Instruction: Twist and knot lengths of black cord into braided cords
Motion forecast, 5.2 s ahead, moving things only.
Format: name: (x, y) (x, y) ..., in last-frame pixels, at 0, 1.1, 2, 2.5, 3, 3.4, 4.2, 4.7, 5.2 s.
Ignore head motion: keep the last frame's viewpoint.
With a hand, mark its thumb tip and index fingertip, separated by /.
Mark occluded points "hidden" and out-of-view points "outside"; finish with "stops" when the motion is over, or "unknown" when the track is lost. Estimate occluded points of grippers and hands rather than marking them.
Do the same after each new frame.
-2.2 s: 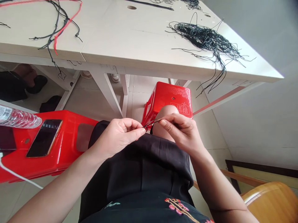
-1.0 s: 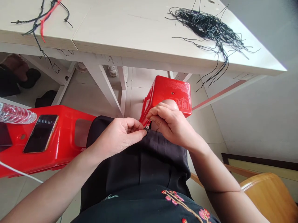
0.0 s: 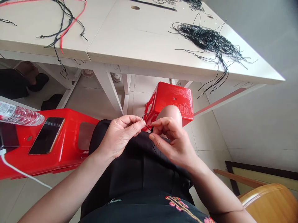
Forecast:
black braided cord: (149, 127) (150, 129) (149, 130) (151, 128) (151, 128) (150, 130) (148, 125) (131, 93) (136, 85)
left hand: (147, 122)/(144, 123) (153, 133)/(150, 136) (149, 126)/(149, 131) (152, 133)/(152, 128) (149, 130)/(150, 131) (148, 131)/(150, 132) (145, 124)/(146, 127) (128, 96)/(129, 102) (136, 85)/(136, 92)
right hand: (152, 136)/(153, 128) (151, 130)/(149, 131) (153, 133)/(151, 134) (153, 131)/(152, 133) (155, 133)/(149, 121) (154, 130)/(153, 133) (149, 120)/(153, 126) (136, 99)/(131, 93) (142, 80)/(138, 87)

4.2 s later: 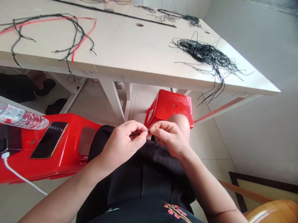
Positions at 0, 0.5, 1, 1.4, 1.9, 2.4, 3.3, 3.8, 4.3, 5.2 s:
black braided cord: (149, 132) (134, 103) (139, 95) (140, 93) (138, 91) (134, 84) (132, 97) (136, 90) (136, 93) (133, 94)
left hand: (146, 131)/(147, 134) (131, 105)/(132, 110) (138, 96)/(138, 102) (137, 94)/(138, 100) (133, 91)/(135, 97) (129, 87)/(131, 85) (128, 98)/(132, 101) (133, 92)/(134, 92) (133, 94)/(134, 91) (129, 100)/(135, 91)
right hand: (150, 128)/(153, 134) (138, 108)/(134, 103) (144, 92)/(141, 97) (144, 89)/(144, 99) (141, 91)/(138, 95) (137, 82)/(138, 91) (137, 96)/(138, 104) (141, 92)/(139, 91) (138, 92)/(140, 98) (135, 90)/(141, 101)

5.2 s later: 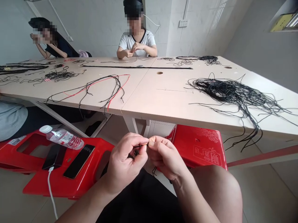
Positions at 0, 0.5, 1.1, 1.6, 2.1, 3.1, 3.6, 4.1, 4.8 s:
left hand: (143, 148)/(147, 144) (143, 144)/(143, 136) (145, 147)/(147, 138) (144, 149)/(147, 140) (139, 148)/(146, 143) (146, 143)/(143, 134) (145, 140)/(143, 133) (143, 141)/(144, 133) (144, 142)/(144, 135)
right hand: (148, 142)/(153, 150) (149, 145)/(150, 148) (150, 144)/(154, 150) (149, 144)/(151, 153) (145, 150)/(142, 156) (152, 142)/(152, 148) (150, 148)/(151, 138) (151, 145)/(151, 146) (152, 145)/(149, 146)

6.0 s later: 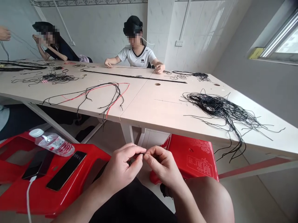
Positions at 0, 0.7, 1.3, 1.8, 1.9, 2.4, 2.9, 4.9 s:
black braided cord: (143, 154) (146, 152) (148, 154) (149, 154) (150, 153) (149, 156) (147, 157) hidden
left hand: (140, 155)/(146, 153) (144, 152)/(146, 144) (144, 156)/(146, 142) (146, 154)/(145, 139) (147, 155)/(147, 140) (146, 157)/(149, 147) (144, 158)/(150, 145) unknown
right hand: (145, 156)/(146, 162) (150, 155)/(150, 153) (148, 157)/(150, 160) (151, 156)/(150, 158) (151, 156)/(151, 158) (150, 160)/(149, 157) (148, 160)/(149, 163) unknown

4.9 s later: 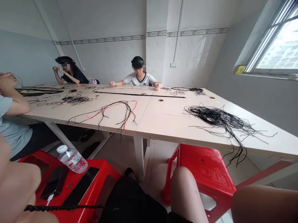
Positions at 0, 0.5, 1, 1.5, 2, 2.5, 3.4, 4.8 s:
black braided cord: hidden hidden (129, 185) (142, 166) (149, 155) (148, 159) (147, 161) hidden

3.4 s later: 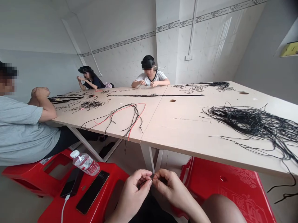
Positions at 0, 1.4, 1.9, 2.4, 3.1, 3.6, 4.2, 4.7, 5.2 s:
black braided cord: (152, 180) hidden (155, 186) (162, 177) (169, 172) (166, 175) (174, 171) (173, 174) (171, 173)
right hand: (155, 180)/(156, 186) (157, 178)/(154, 181) (160, 179)/(157, 182) (166, 170)/(167, 176) (171, 169)/(172, 177) (168, 176)/(167, 181) (178, 168)/(178, 177) (175, 174)/(177, 178) (172, 173)/(173, 179)

